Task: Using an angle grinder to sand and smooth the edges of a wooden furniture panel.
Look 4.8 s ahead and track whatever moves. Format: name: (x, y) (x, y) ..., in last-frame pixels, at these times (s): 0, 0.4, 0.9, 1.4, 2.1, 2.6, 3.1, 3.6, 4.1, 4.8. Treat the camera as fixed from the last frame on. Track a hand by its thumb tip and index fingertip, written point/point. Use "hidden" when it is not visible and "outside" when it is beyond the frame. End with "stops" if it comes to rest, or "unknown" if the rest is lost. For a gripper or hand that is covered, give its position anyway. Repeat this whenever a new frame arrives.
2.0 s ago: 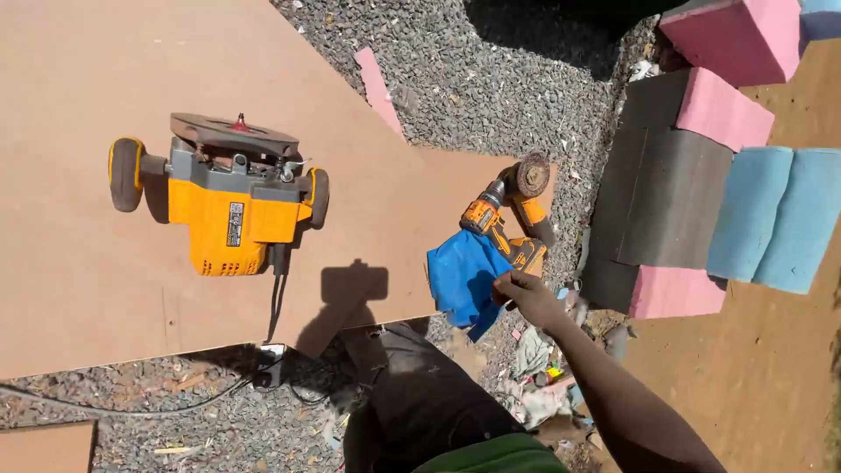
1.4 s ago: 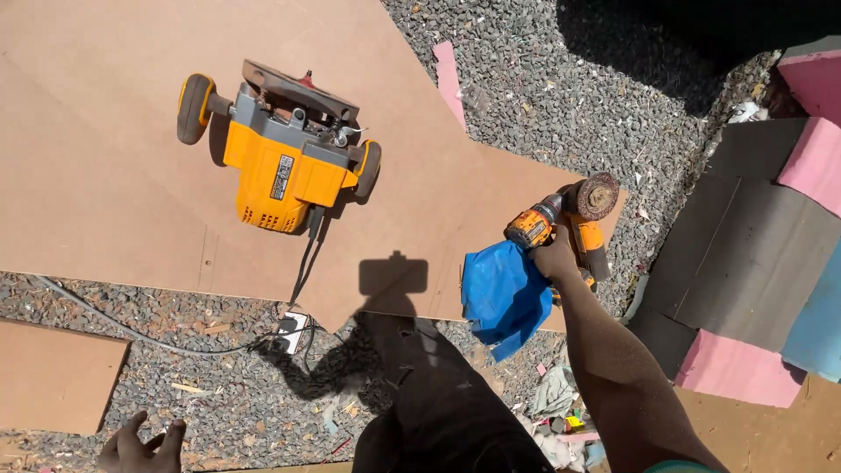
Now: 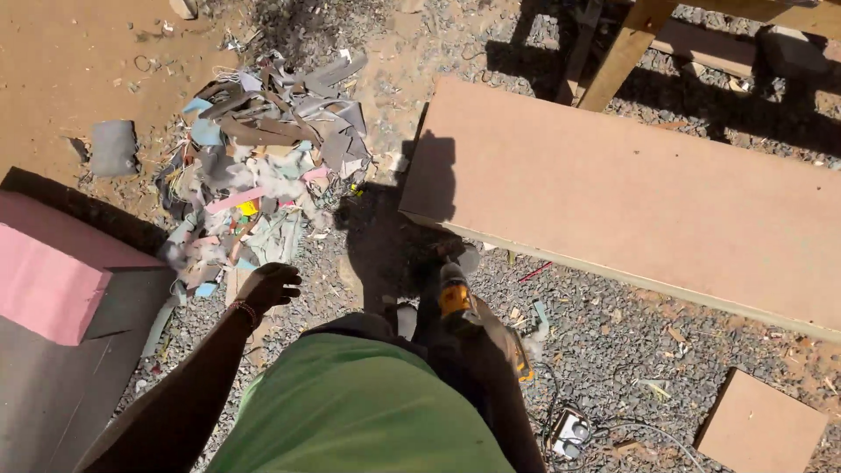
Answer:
orange cordless drill: (463, 305) (444, 233) (427, 219) (422, 203) (434, 198) (437, 194) (436, 193) (438, 150) (439, 140) (432, 151)
left hand: (295, 267)/(301, 271) (415, 239)/(420, 215) (398, 231)/(407, 227) (418, 195)/(407, 195) (415, 184)/(420, 188) (416, 182)/(421, 189) (416, 186)/(421, 193) (419, 146)/(424, 151) (430, 128)/(434, 131) (439, 121)/(437, 133)
right hand: (461, 332)/(468, 306) (429, 247)/(436, 217) (418, 233)/(423, 210) (408, 227)/(417, 220) (415, 225)/(425, 229) (416, 216)/(424, 223) (414, 210)/(424, 217) (415, 178)/(426, 182) (420, 170)/(433, 174) (425, 185)/(431, 184)

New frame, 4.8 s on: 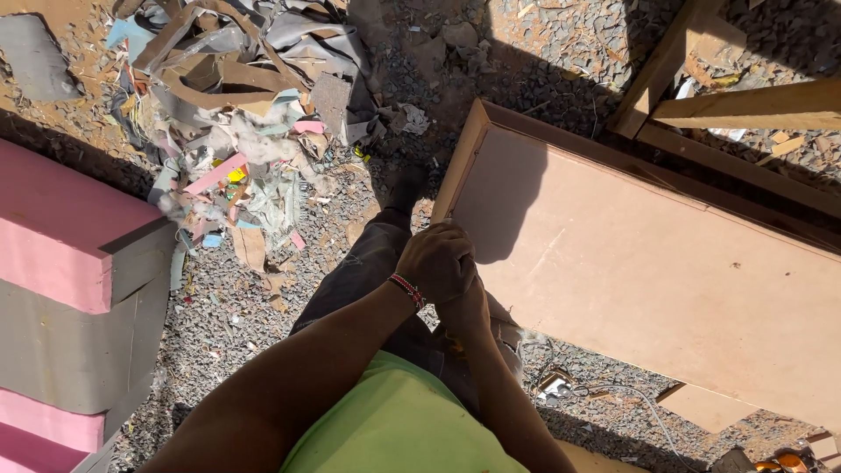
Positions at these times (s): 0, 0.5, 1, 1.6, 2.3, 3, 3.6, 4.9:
orange cordless drill: (457, 296) hidden hidden hidden hidden (477, 279) (485, 277) (499, 232)
left hand: (470, 255)/(465, 261) (466, 251)/(463, 256) (467, 245)/(466, 251) (458, 240)/(458, 247) (459, 236)/(458, 243) (455, 232)/(462, 238) (454, 226)/(463, 232) (478, 195)/(486, 195)
right hand: (445, 298)/(452, 285) (438, 293)/(446, 287) (443, 283)/(453, 280) (437, 279)/(447, 276) (439, 271)/(443, 269) (443, 265)/(441, 264) (439, 261)/(444, 260) (452, 222)/(467, 219)

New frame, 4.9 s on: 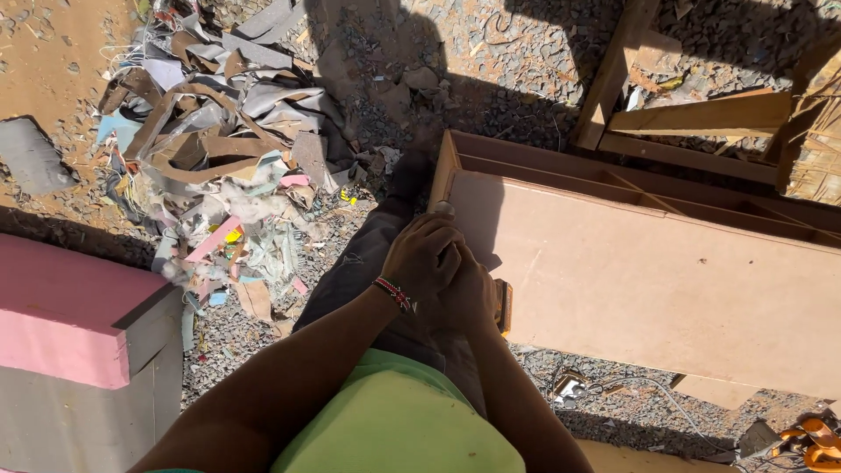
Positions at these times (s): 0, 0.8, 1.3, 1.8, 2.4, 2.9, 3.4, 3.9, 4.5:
orange cordless drill: (476, 273) (480, 260) (494, 255) (508, 249) (504, 233) (503, 228) (508, 249) (525, 287) (583, 344)
left hand: (451, 245)/(458, 243) (460, 234)/(465, 234) (459, 228)/(463, 231) (460, 217)/(465, 223) (451, 211)/(456, 216) (457, 208)/(461, 213) (455, 214)/(461, 222) (435, 192)/(426, 188) (425, 213)/(412, 205)
right hand: (432, 270)/(446, 263) (437, 267)/(445, 265) (440, 261)/(446, 262) (445, 253)/(445, 252) (438, 247)/(439, 249) (438, 247)/(441, 248) (443, 251)/(447, 246) (499, 299)/(501, 289) (549, 299)/(556, 289)

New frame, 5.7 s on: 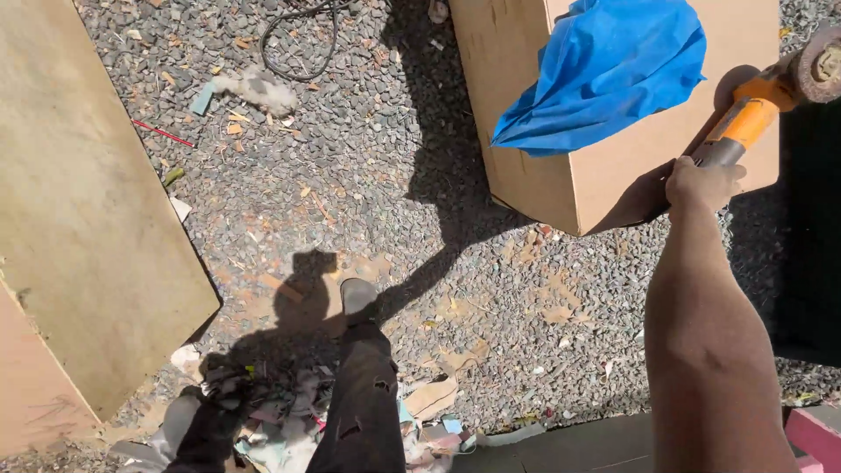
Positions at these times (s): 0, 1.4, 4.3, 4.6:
orange corded angle grinder: (752, 116) outside hidden hidden
left hand: (143, 462)/(150, 451) outside outside outside
right hand: (684, 157)/(730, 166) outside unknown

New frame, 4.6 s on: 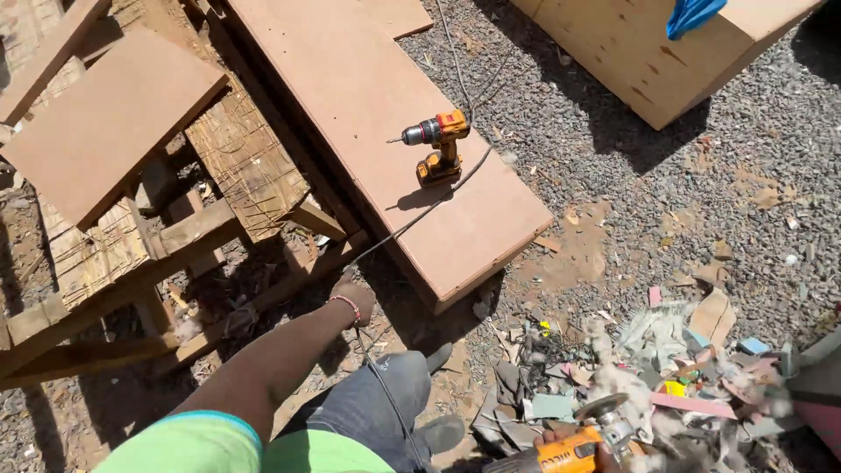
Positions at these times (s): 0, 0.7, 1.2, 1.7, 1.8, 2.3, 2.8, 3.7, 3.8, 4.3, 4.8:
orange corded angle grinder: hidden (534, 318) (566, 250) (484, 304) (463, 318) (501, 297) (473, 311) (501, 291) (517, 280) (536, 268) (490, 302)
left hand: (364, 318)/(358, 304) (433, 228)/(439, 208) (439, 231)/(439, 206) (438, 221)/(442, 204) stops

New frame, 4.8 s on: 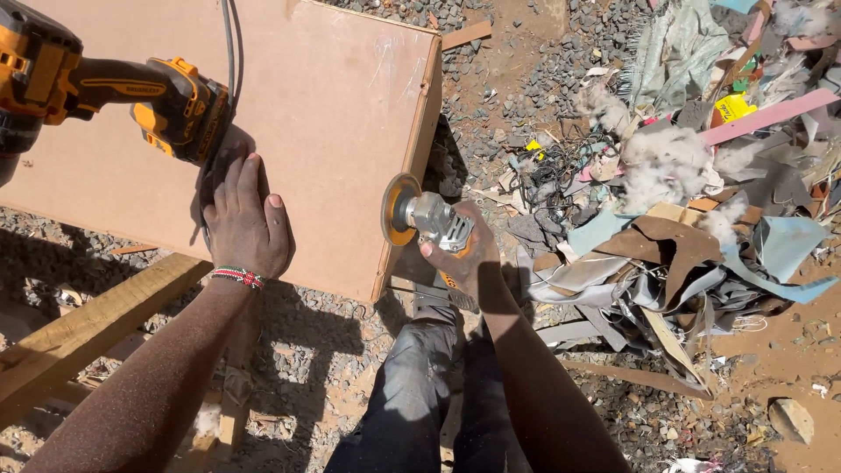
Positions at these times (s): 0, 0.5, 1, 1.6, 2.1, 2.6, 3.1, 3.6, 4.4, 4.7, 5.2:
orange corded angle grinder: (443, 231) (455, 175) (457, 180) (456, 175) (465, 135) (470, 121) (473, 110) (464, 93) (459, 82) (460, 71) (470, 52)
right hand: (428, 233)/(457, 203) (437, 177)/(470, 147) (439, 175)/(472, 152) (460, 170)/(478, 145) (458, 124)/(478, 99) (464, 111)/(478, 93) (465, 97)/(488, 81) (442, 117)/(483, 88) (437, 113)/(487, 72) (434, 105)/(483, 64) (443, 89)/(492, 49)

